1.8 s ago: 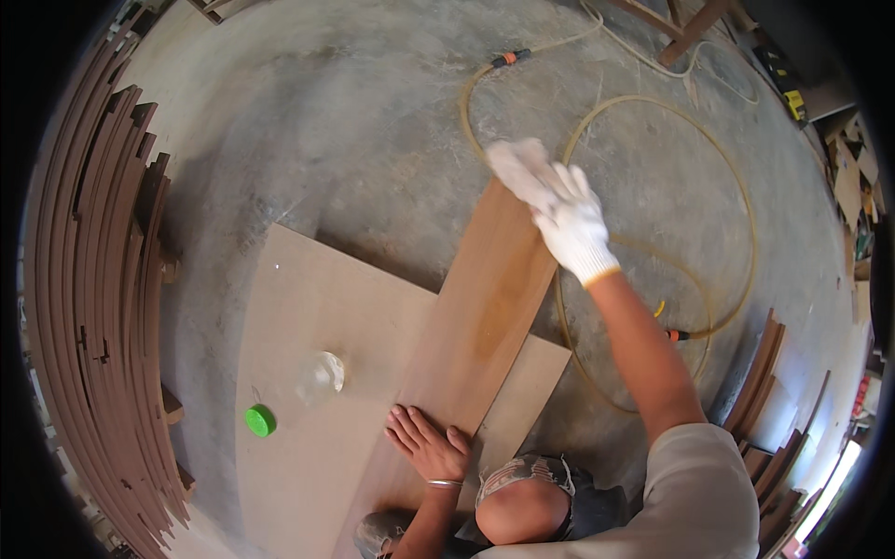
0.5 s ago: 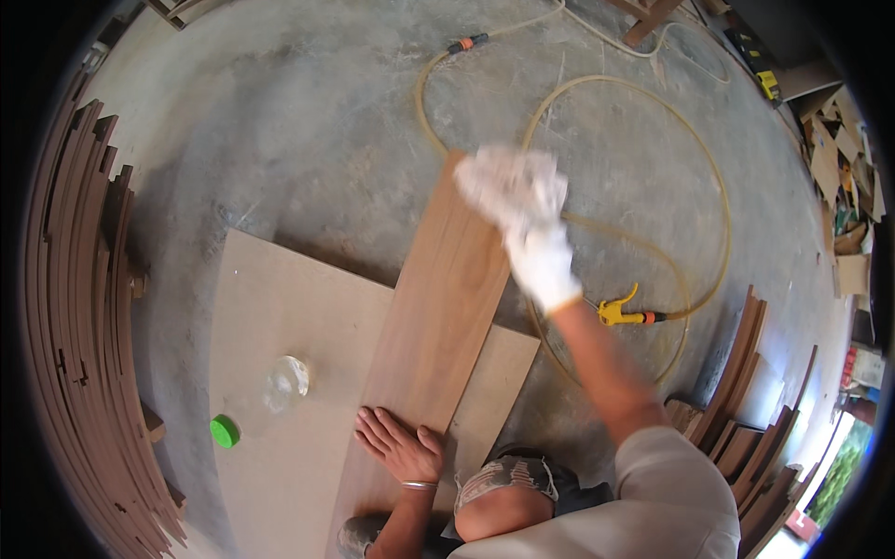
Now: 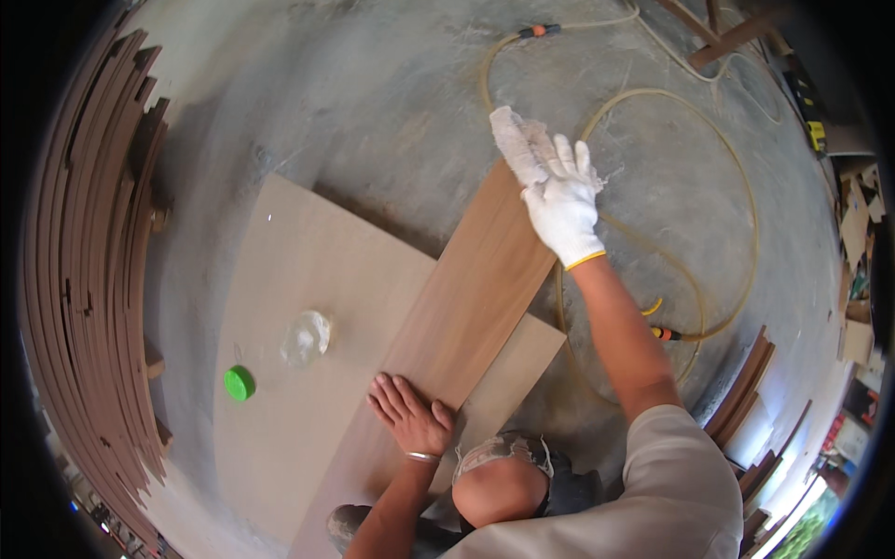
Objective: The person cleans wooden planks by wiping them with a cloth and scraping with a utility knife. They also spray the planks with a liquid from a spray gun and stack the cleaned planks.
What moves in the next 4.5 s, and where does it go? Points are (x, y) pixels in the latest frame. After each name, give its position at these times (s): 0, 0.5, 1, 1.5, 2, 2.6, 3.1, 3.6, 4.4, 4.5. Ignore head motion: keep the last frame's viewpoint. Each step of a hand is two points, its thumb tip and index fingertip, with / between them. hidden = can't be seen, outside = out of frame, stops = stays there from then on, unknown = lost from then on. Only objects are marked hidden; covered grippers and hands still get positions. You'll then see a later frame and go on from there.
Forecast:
off-white wiping cloth: (529, 148) (470, 200) (472, 326) (372, 365) (334, 479) (306, 518) (365, 406) (322, 474) (386, 375) (386, 370)
left hand: (435, 402)/(394, 378) (433, 398)/(395, 374) (365, 457)/(368, 435) (349, 531)/(330, 522) (346, 540)/(328, 541) (343, 541)/(326, 542) unknown
right hand: (532, 193)/(538, 155) (457, 266)/(442, 230) (490, 367)/(484, 341) (405, 403)/(367, 402) (343, 503)/(333, 500) (320, 534)/(307, 527) (384, 447)/(361, 442) (338, 491)/(323, 485) (406, 418)/(384, 402) (407, 416)/(386, 398)

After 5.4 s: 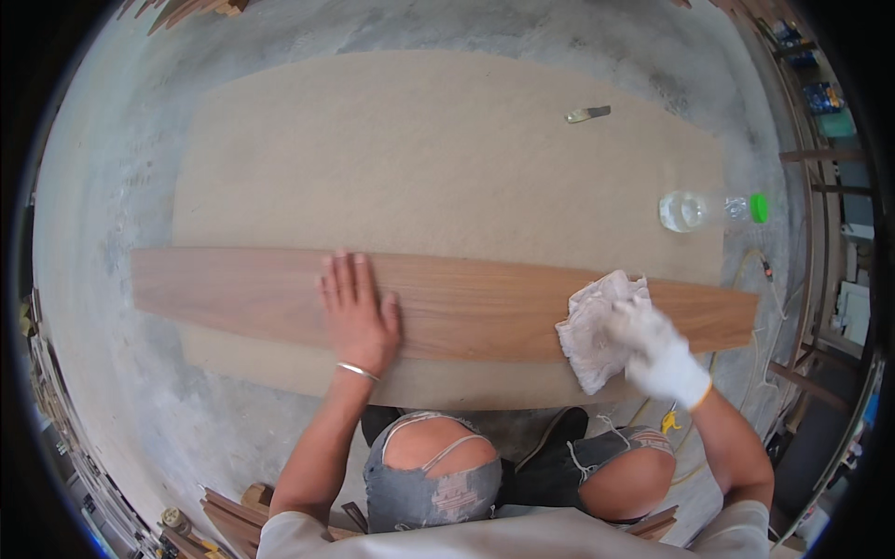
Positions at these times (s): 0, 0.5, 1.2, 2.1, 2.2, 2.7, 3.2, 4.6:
utility knife blade: (587, 113) (591, 79) (223, 249) (166, 248) (168, 245) (178, 245) (204, 242) (378, 245)
left hand: (392, 296)/(363, 253) (382, 286)/(349, 243) (245, 285)/(230, 281) (166, 253)/(165, 256) (168, 249)/(166, 253) (179, 249)/(179, 257) (208, 249)/(206, 260) (379, 257)/(375, 271)
right hand: (630, 356)/(617, 322) (597, 91)/(612, 93) (228, 224)/(232, 225) (166, 233)/(168, 226) (165, 232)/(167, 225) (176, 229)/(178, 226) (209, 224)/(207, 224) (384, 224)/(385, 225)

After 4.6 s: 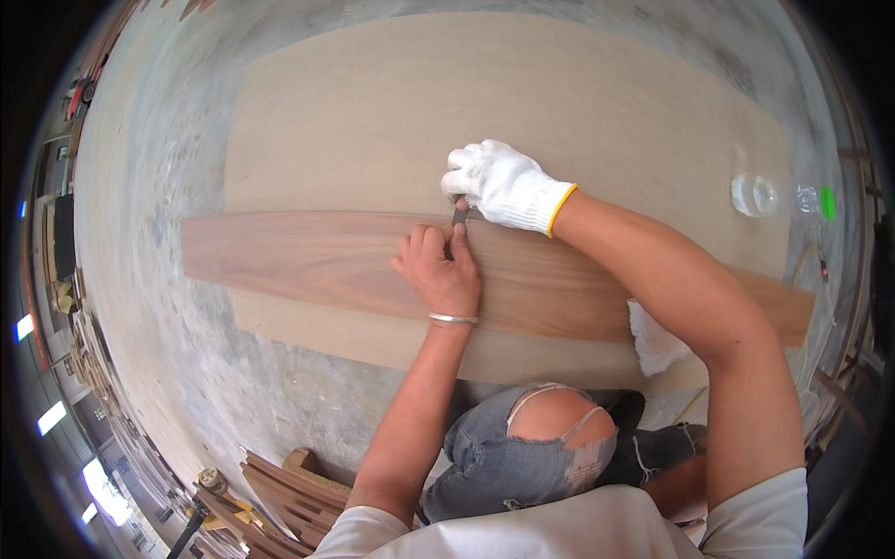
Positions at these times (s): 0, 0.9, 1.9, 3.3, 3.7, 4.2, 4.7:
utility knife blade: (460, 215) (573, 231) (648, 248) (484, 221) (508, 221) (601, 227) (578, 227)
left hand: (460, 227)/(456, 240) (570, 242)/(566, 255) (642, 262)/(639, 261) (482, 233)/(470, 247) (508, 233)/(496, 241) (600, 240)/(588, 245) (578, 241)/(565, 249)
right hand: (465, 196)/(466, 197) (578, 214)/(584, 214) (656, 237)/(658, 233) (487, 204)/(491, 202) (510, 202)/(509, 205) (606, 216)/(610, 213) (584, 215)/(589, 217)

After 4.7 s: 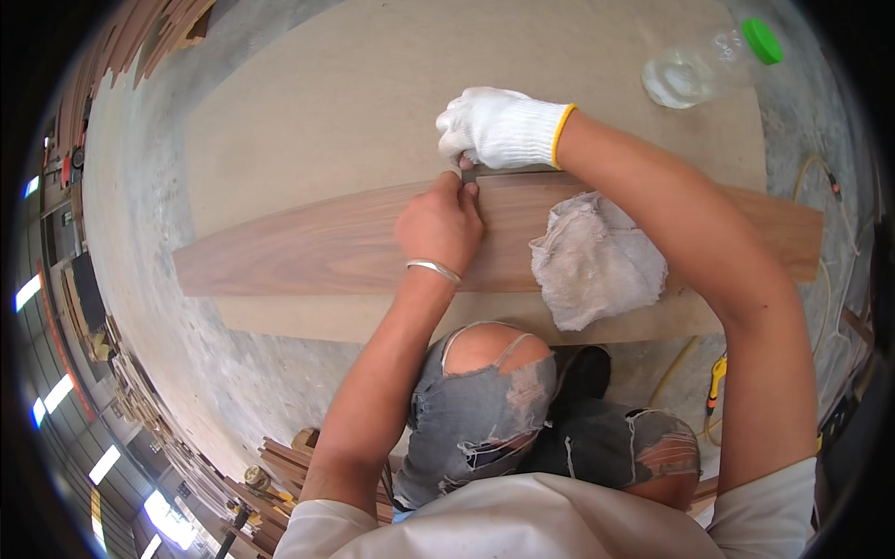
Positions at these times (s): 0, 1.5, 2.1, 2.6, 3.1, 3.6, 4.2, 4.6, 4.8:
off-white wiping cloth: (597, 260) (597, 260) (597, 261) (607, 267) (615, 271) (625, 253) (653, 226) (609, 251) (609, 251)
utility knife blade: (466, 173) (616, 159) (630, 270) (641, 263) (661, 261) (595, 277) (657, 217) (536, 202) (495, 200)
left hand: (469, 187)/(457, 200) (571, 198)/(554, 181) (544, 69)/(531, 57) (576, 85)/(576, 62) (479, 231)/(486, 181) (554, 243)/(561, 199) (474, 234)/(461, 197) (450, 245)/(433, 209) (406, 255)/(382, 224)
right hand: (471, 159)/(476, 160) (653, 153)/(649, 149) (651, 274)/(655, 274) (657, 267)/(662, 267) (673, 266)/(672, 263) (612, 278)/(618, 276) (672, 226)/(672, 226) (559, 189)/(547, 187) (506, 186)/(498, 189)

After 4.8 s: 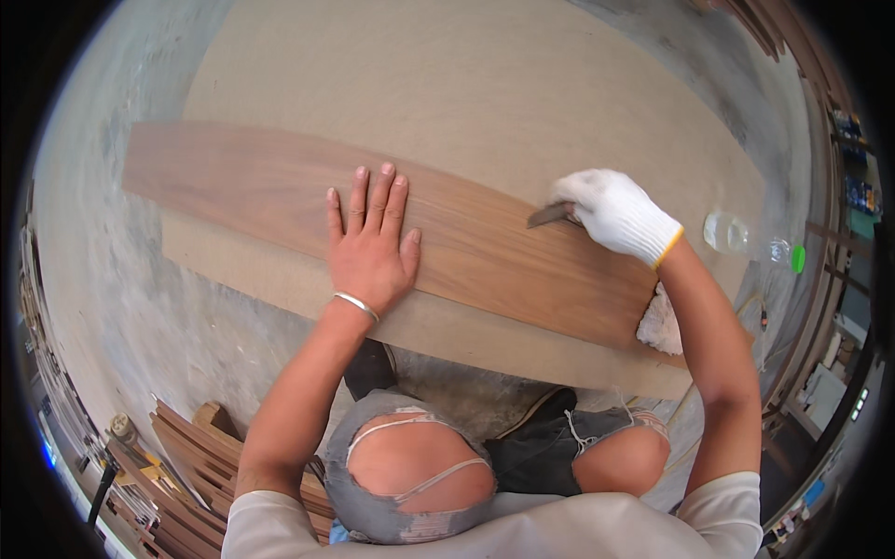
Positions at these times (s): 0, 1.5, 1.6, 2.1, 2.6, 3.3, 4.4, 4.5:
utility knife blade: (550, 214) (493, 184) (515, 191) (527, 201) (519, 195) (554, 210) (572, 217) (568, 214)
left hand: (408, 228)/(400, 175) (491, 197)/(478, 205) (512, 203)/(497, 210) (527, 213)/(513, 216) (519, 205)/(504, 209) (553, 220)/(538, 224) (565, 226)/(547, 230) (561, 224)/(543, 228)
right hand: (572, 206)/(560, 204) (497, 176)/(502, 176) (517, 184)/(525, 184) (531, 195)/(537, 193) (522, 190)/(529, 188) (555, 203)/(566, 205) (580, 206)/(584, 205) (575, 203)/(578, 204)

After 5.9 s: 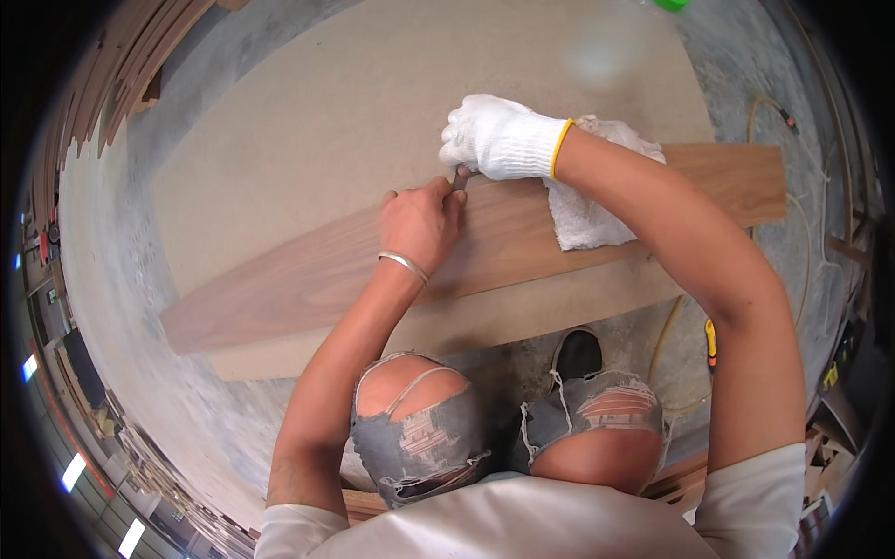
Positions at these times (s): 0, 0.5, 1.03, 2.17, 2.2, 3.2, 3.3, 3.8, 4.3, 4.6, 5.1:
utility knife blade: (459, 182) (482, 174) (503, 171) (419, 162) (412, 168) (314, 256) (317, 252) (312, 255) (315, 250) (319, 244) (329, 237)
left hand: (462, 191)/(446, 205) (481, 188)/(468, 200) (486, 200)/(474, 203) (305, 297)/(271, 276) (312, 307)/(277, 285) (386, 346)/(381, 311) (399, 345)/(401, 309) (425, 342)/(434, 307) (369, 349)/(357, 312) (335, 349)/(316, 317) (207, 288)/(193, 283)
right hand: (464, 165)/(470, 161) (489, 162)/(496, 158) (519, 146)/(520, 146) (436, 158)/(433, 158) (426, 167)/(425, 167) (318, 246)/(322, 236) (325, 243)/(327, 235) (319, 248)/(325, 237) (322, 244)/(329, 232) (325, 241)/(331, 234) (334, 232)/(340, 230)

